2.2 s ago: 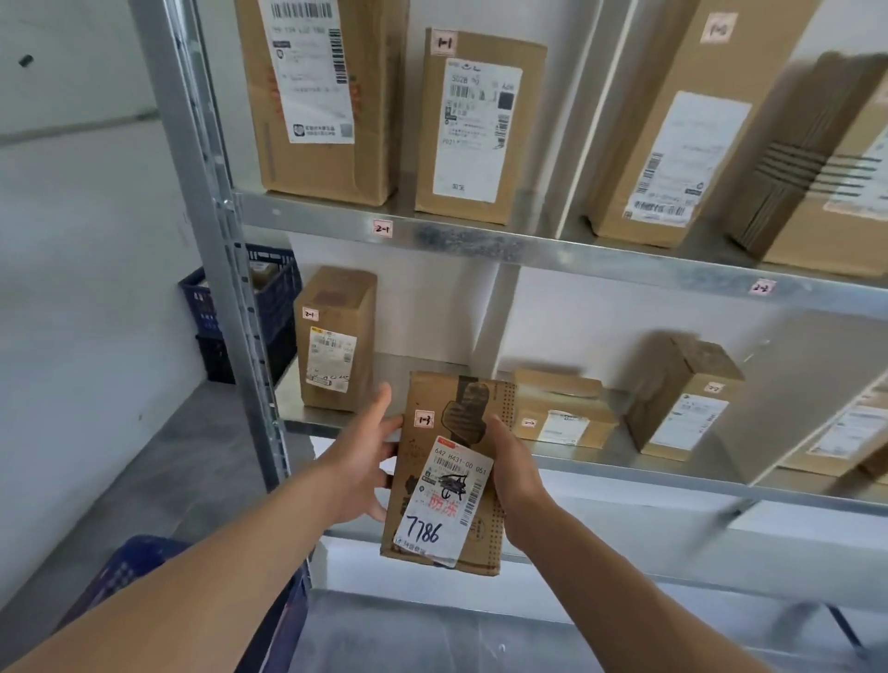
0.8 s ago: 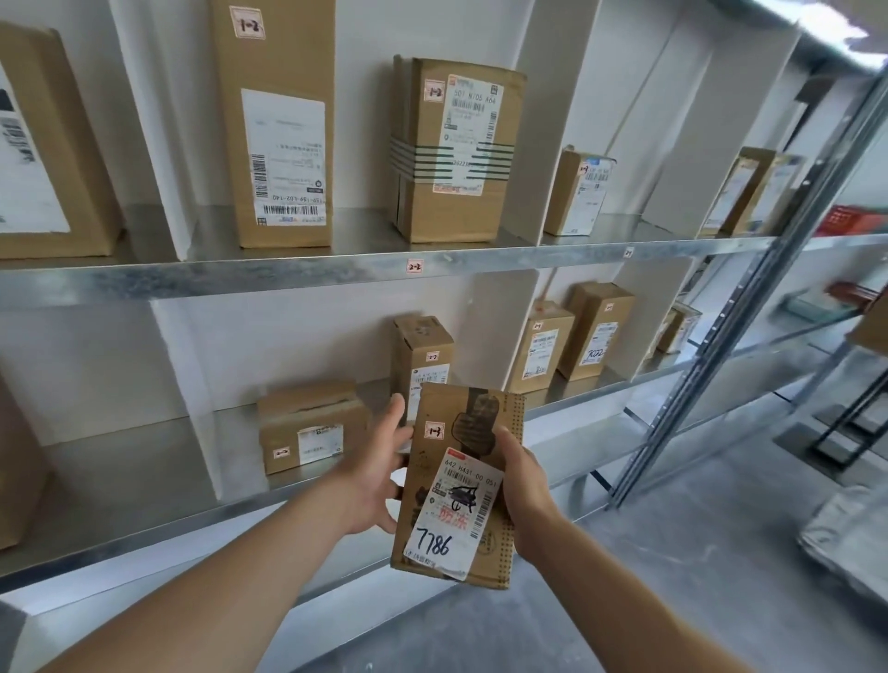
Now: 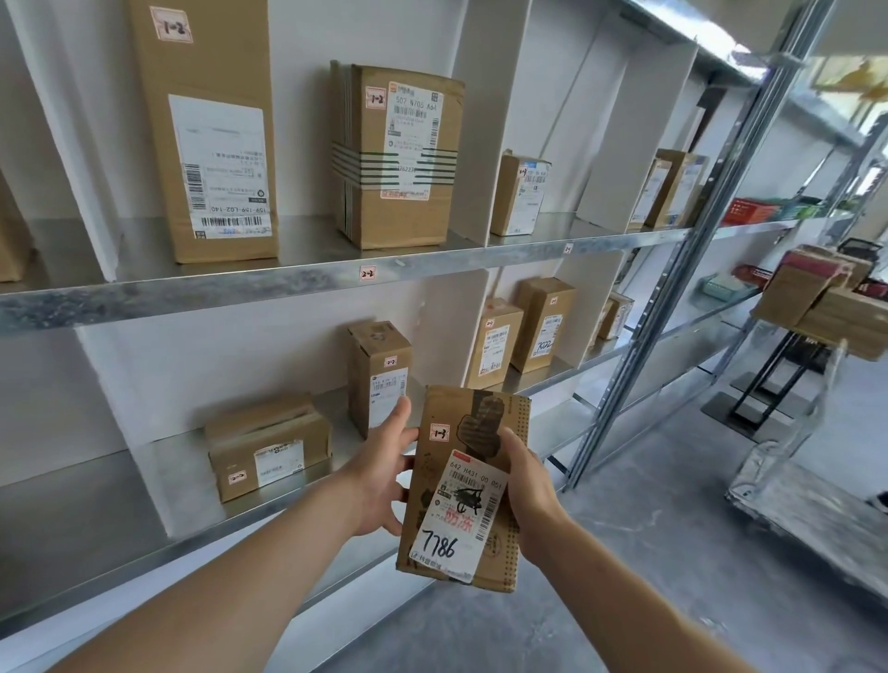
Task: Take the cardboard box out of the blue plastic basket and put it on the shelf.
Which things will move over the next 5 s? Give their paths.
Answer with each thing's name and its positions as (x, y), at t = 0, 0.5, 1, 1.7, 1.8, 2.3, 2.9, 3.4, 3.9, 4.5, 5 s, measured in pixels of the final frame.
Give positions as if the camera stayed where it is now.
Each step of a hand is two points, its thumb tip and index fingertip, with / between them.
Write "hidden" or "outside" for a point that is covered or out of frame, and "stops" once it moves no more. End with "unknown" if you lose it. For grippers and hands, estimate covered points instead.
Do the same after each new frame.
printed cardboard box marked 7786: (465, 487) (485, 476) (499, 473) (571, 419) (577, 415) (606, 340) (651, 198) (607, 182) (579, 186) (575, 185) (582, 180)
left hand: (410, 398)/(445, 432) (440, 385)/(462, 418) (458, 381)/(477, 413) (554, 329)/(562, 365) (563, 325)/(569, 362) (592, 251)/(599, 284) (631, 106)/(645, 138) (606, 113)/(628, 132) (585, 134)/(606, 149) (586, 137)/(599, 148) (595, 149)/(620, 161)
right hand: (501, 430)/(486, 452) (527, 423)/(509, 443) (543, 420)/(526, 438) (625, 369)/(602, 387) (634, 366)/(610, 385) (662, 291)/(637, 312) (715, 136)/(678, 171) (666, 138)/(629, 160) (636, 144)/(599, 158) (641, 149)/(596, 159) (646, 152)/(619, 158)

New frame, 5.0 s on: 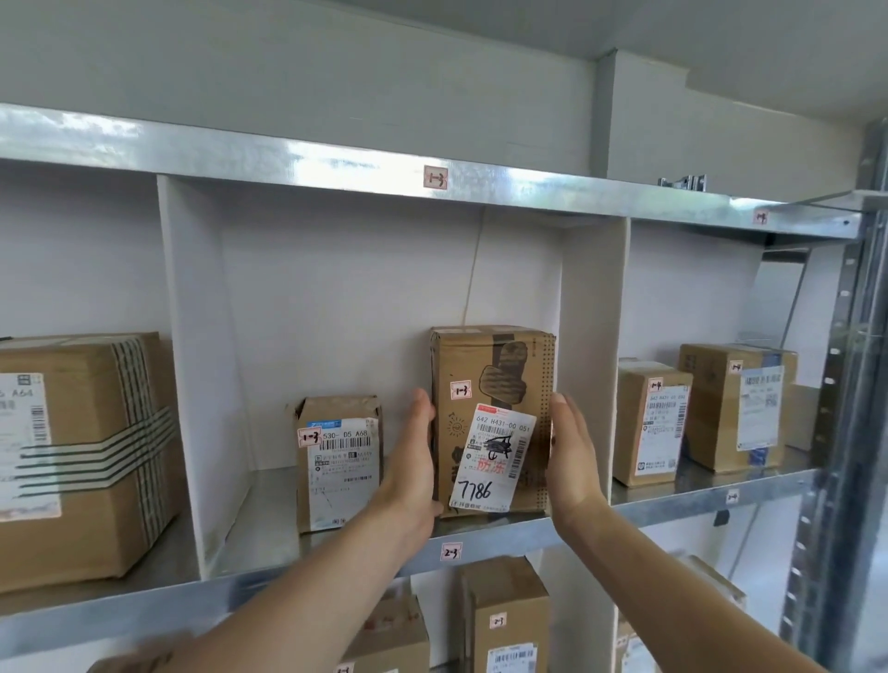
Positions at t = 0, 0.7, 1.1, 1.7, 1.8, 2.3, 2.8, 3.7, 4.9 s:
left hand: (420, 400)/(467, 418) (359, 447)/(405, 458) (317, 491)/(390, 490) (175, 526)/(262, 525) (114, 566)/(218, 546) outside unknown
right hand: (554, 388)/(543, 387) (529, 457)/(531, 443) (486, 493)/(502, 478) (348, 487)/(337, 479) (316, 494)/(296, 498) outside outside unknown

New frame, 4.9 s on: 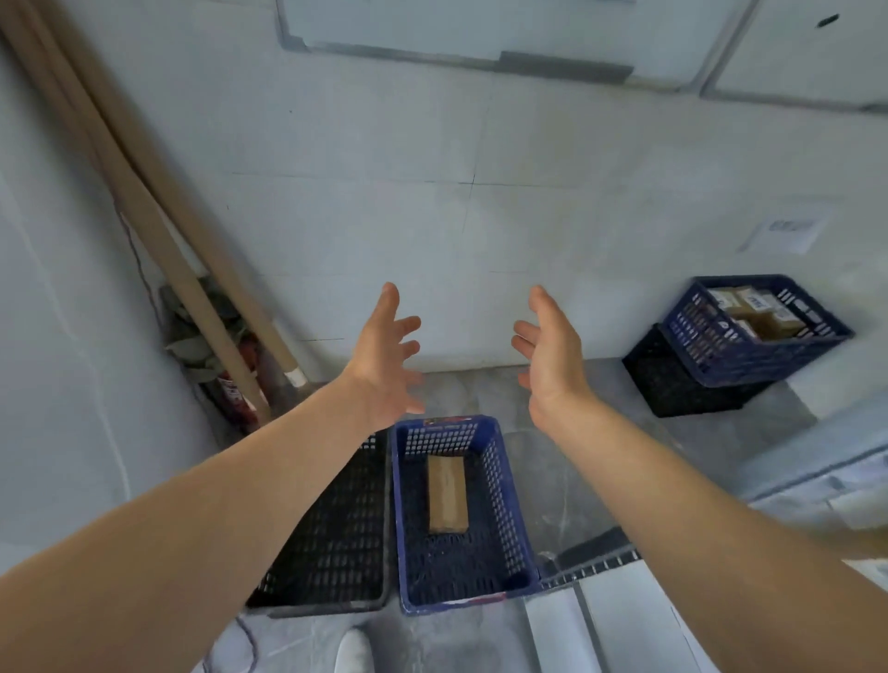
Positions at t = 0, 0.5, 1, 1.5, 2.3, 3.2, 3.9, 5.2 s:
narrow cardboard box with yellow-edged label: (447, 493) (447, 493) (447, 493) (447, 493) (443, 491) (450, 529) (441, 534) (453, 538)
left hand: (393, 285)/(420, 319) (407, 354)/(416, 380) (421, 426)/(426, 447) (428, 467)/(434, 481) (421, 465)/(435, 481) (425, 492)/(436, 508) (422, 495)/(435, 511) (421, 506)/(434, 518)
right hand: (536, 289)/(528, 294) (474, 352)/(469, 364) (466, 432)/(464, 436) (460, 470)/(467, 475) (465, 465)/(456, 481) (463, 507)/(456, 515) (459, 507)/(453, 513) (468, 525)/(466, 529)

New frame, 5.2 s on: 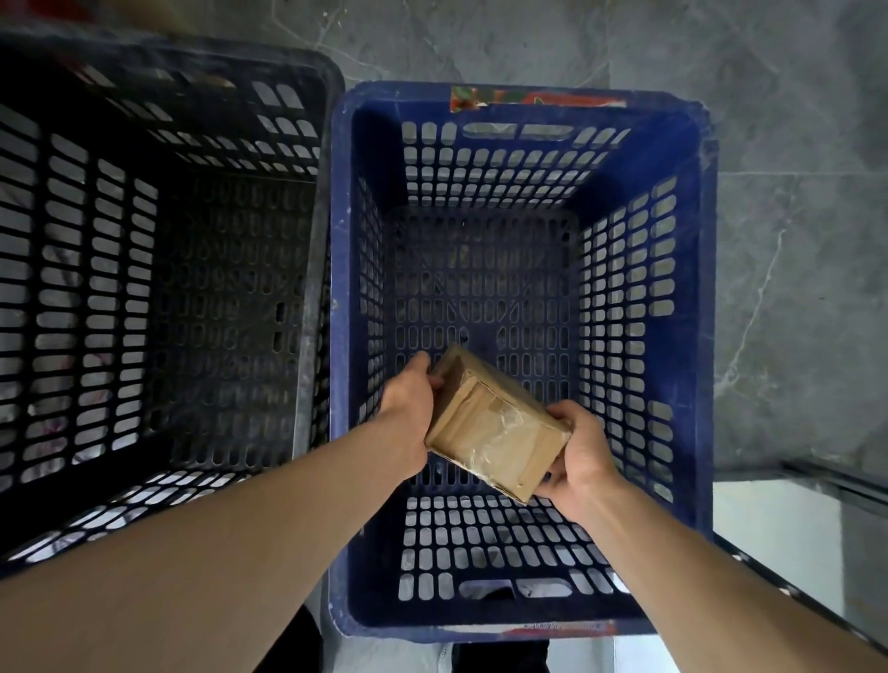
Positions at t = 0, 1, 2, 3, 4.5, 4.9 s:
narrow cardboard box with yellow-edged label: (495, 425) (477, 411) (482, 391) hidden hidden hidden
left hand: (423, 352)/(454, 386) (449, 376)/(450, 388) (426, 330)/(481, 372) unknown
right hand: (541, 413)/(535, 427) (512, 386)/(514, 384) (546, 360)/(495, 373) unknown

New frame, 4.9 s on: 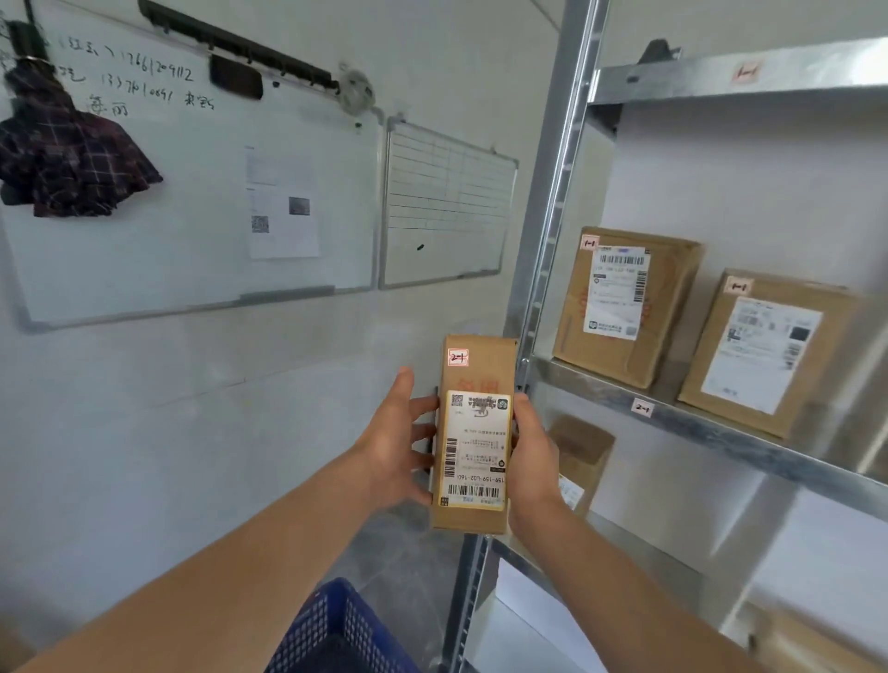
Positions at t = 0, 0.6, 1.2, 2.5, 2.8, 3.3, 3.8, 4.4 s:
narrow cardboard box with yellow-edged label: (473, 433) (596, 409) (596, 454) (647, 534) stops
left hand: (406, 370)/(443, 401) (523, 336)/(554, 372) (541, 366)/(570, 398) (607, 457)/(636, 504) (619, 464)/(643, 514) (620, 470)/(641, 516) (622, 475)/(646, 519) (615, 467)/(631, 506)
right hand: (514, 392)/(479, 413) (663, 363)/(607, 380) (677, 422)/(623, 440) (697, 519)/(672, 523) (697, 541)/(667, 538) (698, 551)/(674, 546) (693, 526)/(669, 539) (705, 523)/(689, 529)

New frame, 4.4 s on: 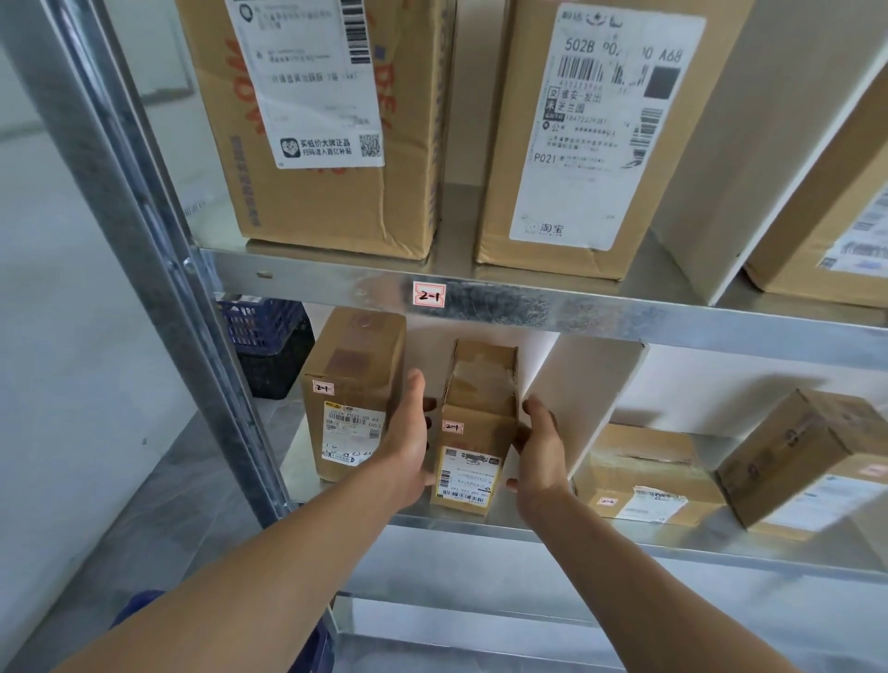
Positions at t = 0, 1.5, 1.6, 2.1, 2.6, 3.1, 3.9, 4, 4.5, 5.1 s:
narrow cardboard box with yellow-edged label: (475, 427) (474, 448) stops
large cardboard box with red print and 1-1 sticker: (327, 111) (327, 111) (327, 111) (327, 111) (343, 91) (340, 83) (322, 68) stops
left hand: (413, 368)/(444, 400) (153, 71)/(314, 186) (113, 21)/(296, 154) outside/(217, 32) outside/(215, 5) (107, 2)/(229, 47) (440, 23)/(479, 114) (457, 25)/(487, 117) (471, 33)/(492, 119) (487, 100)/(522, 127)
right hand: (526, 395)/(510, 404) (573, 142)/(561, 119) (560, 105)/(541, 81) outside/(435, 20) (427, 8)/(370, 80) (418, 20)/(371, 82) (770, 105)/(734, 96) (747, 109)/(658, 114) (720, 119)/(624, 128) (787, 158)/(721, 166)

